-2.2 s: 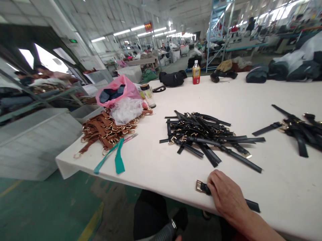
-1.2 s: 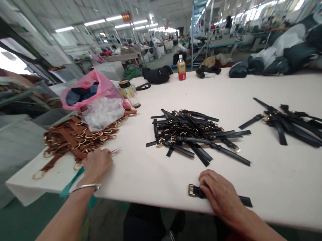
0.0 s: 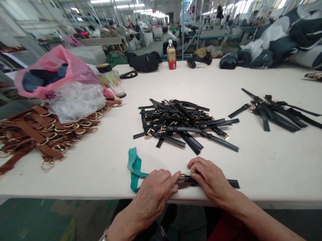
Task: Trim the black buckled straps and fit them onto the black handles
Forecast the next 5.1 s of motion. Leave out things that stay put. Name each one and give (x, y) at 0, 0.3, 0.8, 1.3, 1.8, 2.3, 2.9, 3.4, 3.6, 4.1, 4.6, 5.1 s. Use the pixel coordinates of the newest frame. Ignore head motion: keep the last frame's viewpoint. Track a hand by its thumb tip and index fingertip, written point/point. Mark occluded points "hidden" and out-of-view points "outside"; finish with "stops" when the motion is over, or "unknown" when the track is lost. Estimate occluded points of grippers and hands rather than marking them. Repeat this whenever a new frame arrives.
thread snips with teal ribbon: (177, 183) (177, 184) (178, 182) (176, 179) (176, 188) (188, 188) (188, 186) (189, 184) (189, 185) (178, 189) (177, 186) (179, 187)
black strap with gold buckle: (206, 181) (207, 182) (206, 181) (207, 173) (201, 179) (201, 179) (201, 180) (201, 180) (201, 180) (198, 182) (199, 178) (201, 179)
left hand: (174, 189)/(182, 176) (175, 191)/(182, 180) (175, 185)/(181, 186) (174, 185)/(180, 176) (175, 194)/(179, 181) (186, 196)/(187, 183) (183, 196)/(188, 183) (183, 197)/(186, 181) (182, 197)/(188, 182) (177, 200)/(178, 186) (174, 194)/(178, 180) (175, 192)/(181, 178)
right hand: (193, 173)/(193, 179) (193, 173)/(193, 178) (196, 169)/(197, 177) (198, 163)/(196, 168) (195, 173)/(194, 180) (196, 168)/(196, 174) (194, 172)/(194, 178) (194, 172)/(194, 179) (194, 172)/(195, 179) (203, 198)/(207, 208) (192, 177)/(189, 178) (186, 173)/(187, 177)

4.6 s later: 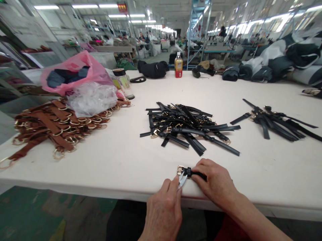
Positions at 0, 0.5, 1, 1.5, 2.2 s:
thread snips with teal ribbon: (181, 181) (183, 182) (183, 181) (173, 182) (91, 135)
black strap with gold buckle: (202, 176) (204, 177) (204, 178) (205, 177) (260, 125)
left hand: (178, 189)/(182, 177) (179, 188)/(184, 176) (177, 188)/(186, 183) (173, 188)/(175, 178) (102, 142)/(102, 139)
right hand: (195, 175)/(192, 176) (190, 171)/(190, 175) (188, 171)/(191, 177) (207, 187)/(199, 174) (251, 126)/(255, 119)

